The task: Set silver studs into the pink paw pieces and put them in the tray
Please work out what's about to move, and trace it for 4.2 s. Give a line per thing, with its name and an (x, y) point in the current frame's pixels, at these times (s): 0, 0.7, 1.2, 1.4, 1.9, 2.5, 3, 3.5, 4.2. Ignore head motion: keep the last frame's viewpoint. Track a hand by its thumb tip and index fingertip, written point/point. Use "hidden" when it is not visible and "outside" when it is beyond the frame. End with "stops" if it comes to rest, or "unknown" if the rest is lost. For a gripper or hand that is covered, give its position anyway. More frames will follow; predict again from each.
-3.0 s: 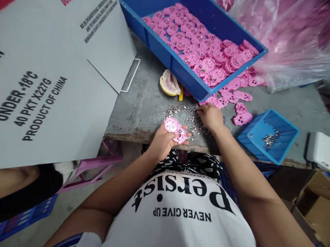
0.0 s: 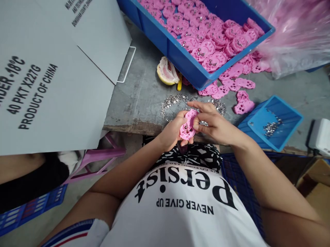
pink plastic paw piece: (189, 126) (189, 131) (189, 131) (189, 131) (186, 119) (184, 121) (188, 126) (189, 126) (183, 121)
left hand: (192, 118)/(194, 116) (194, 122)/(199, 120) (195, 123)/(201, 119) (196, 129)/(200, 119) (197, 129)/(191, 115) (191, 118)/(187, 114) (189, 112)/(195, 114) (190, 111)/(197, 117) (191, 124)/(187, 117)
right hand: (193, 125)/(195, 129) (196, 129)/(197, 134) (196, 130)/(197, 135) (194, 129)/(196, 133) (194, 126)/(196, 128) (193, 121)/(196, 126) (192, 126)/(194, 130) (192, 127)/(195, 131) (207, 113)/(206, 113)

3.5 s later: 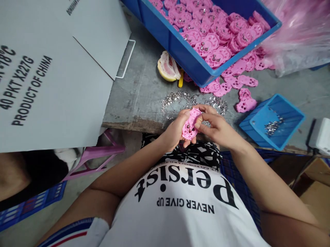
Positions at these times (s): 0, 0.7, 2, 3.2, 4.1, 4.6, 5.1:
pink plastic paw piece: (191, 124) (185, 119) (178, 117) (190, 114) (193, 117) (193, 115) (195, 119)
left hand: (192, 108)/(199, 114) (193, 122)/(188, 115) (186, 118)/(183, 114) (182, 98)/(194, 102) (188, 107)/(190, 101) (190, 95)/(200, 102) (193, 101)/(193, 101)
right hand: (194, 124)/(197, 129) (209, 111)/(208, 111) (213, 112)/(212, 113) (198, 116)/(198, 122) (196, 119)/(197, 126) (196, 116)/(197, 122) (195, 121)/(200, 124)

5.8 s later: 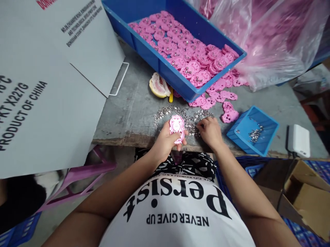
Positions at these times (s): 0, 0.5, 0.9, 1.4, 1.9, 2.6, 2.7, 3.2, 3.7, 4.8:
pink plastic paw piece: (177, 128) (176, 127) (180, 128) (179, 126) (177, 125) (179, 126) (179, 126) (169, 127) (175, 127) (182, 127)
left hand: (184, 134)/(181, 123) (183, 134)/(181, 125) (192, 131)/(185, 126) (193, 133)/(182, 127) (172, 117)/(186, 117) (173, 121)/(183, 112) (173, 121)/(183, 113) (162, 120)/(175, 117) (168, 119)/(179, 119) (177, 115)/(187, 123)
right hand: (199, 126)/(198, 127) (200, 120)/(201, 123) (189, 132)/(190, 133) (187, 133)/(191, 136) (193, 126)/(194, 131) (187, 129)/(189, 136) (186, 130)/(189, 136) (197, 119)/(197, 122) (216, 133)/(214, 131) (211, 126)/(209, 125)

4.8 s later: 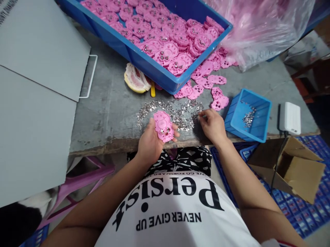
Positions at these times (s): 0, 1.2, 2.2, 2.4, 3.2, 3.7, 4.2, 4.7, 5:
pink plastic paw piece: (163, 126) (153, 129) (154, 128) (156, 128) (153, 127) (153, 127) (153, 127) (154, 127) (155, 127)
left hand: (154, 114)/(170, 119) (143, 118)/(160, 122) (146, 116)/(161, 120) (148, 117)/(163, 120) (151, 125)/(147, 106) (153, 126)/(145, 107) (153, 125)/(147, 106) (155, 124)/(150, 106) (154, 122)/(155, 107)
right hand: (200, 117)/(198, 116) (195, 112)/(193, 113) (178, 120)/(183, 119) (176, 121)/(181, 122) (162, 131)/(166, 135) (161, 132)/(166, 133) (161, 130)/(166, 134) (161, 129)/(167, 133) (167, 125)/(174, 127)

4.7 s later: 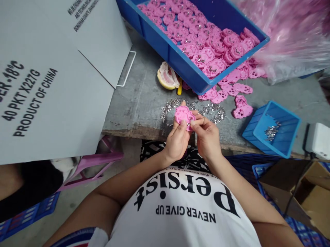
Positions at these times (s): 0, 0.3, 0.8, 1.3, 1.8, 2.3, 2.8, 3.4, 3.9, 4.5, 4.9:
pink plastic paw piece: (185, 119) (185, 119) (194, 120) (266, 47) (245, 18) (228, 29) (231, 30) (231, 30) (231, 30) hidden hidden
large blue plastic tray: (192, 34) (192, 34) (192, 34) (192, 34) (192, 34) (192, 34) (192, 34) (192, 34) outside outside (218, 1)
bunch of pink paw pieces: hidden hidden hidden hidden hidden hidden hidden (244, 75) (241, 79) (238, 84) (221, 94)
left hand: (187, 116)/(183, 100) (185, 115)/(186, 102) (197, 118)/(200, 110) (172, 126)/(172, 113) (159, 123)/(160, 111) (152, 124)/(154, 115) (154, 123)/(154, 106) (157, 123)/(158, 109) (212, 83)/(217, 68) (212, 64)/(215, 64) (213, 64)/(213, 66)
right hand: (190, 122)/(194, 127) (196, 119)/(201, 123) (192, 131)/(195, 119) (255, 62)/(267, 51) (238, 16)/(254, 14) (225, 33)/(234, 31) (243, 19)/(248, 16) (244, 61)/(247, 60) unknown

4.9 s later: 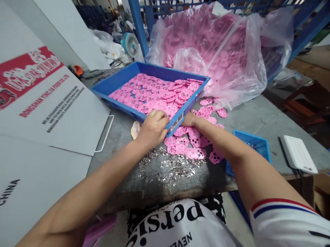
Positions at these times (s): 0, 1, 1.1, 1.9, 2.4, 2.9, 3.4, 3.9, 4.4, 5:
large blue plastic tray: (152, 94) (135, 114) stops
pink plastic paw piece: hidden (189, 137) (189, 137) (182, 144) (151, 196) (152, 198) (162, 187) (156, 191) (158, 198) (158, 200)
bunch of pink paw pieces: (192, 134) (188, 153) stops
left hand: (168, 125)/(169, 124) (156, 176)/(158, 170) (154, 183)/(157, 178) (159, 200)/(154, 179) (156, 204)/(157, 189) (159, 201)/(160, 193) (170, 196)/(164, 190) (165, 193)/(164, 191) (160, 208)/(164, 179) (159, 212)/(160, 175)
right hand: (176, 124)/(176, 117) (195, 138)/(193, 137) (195, 138)/(193, 138) (184, 149)/(182, 148) (183, 186)/(181, 183) (177, 183)/(177, 185) (163, 198)/(173, 198) (166, 195)/(173, 197) (168, 199)/(172, 205) (166, 201)/(170, 207)

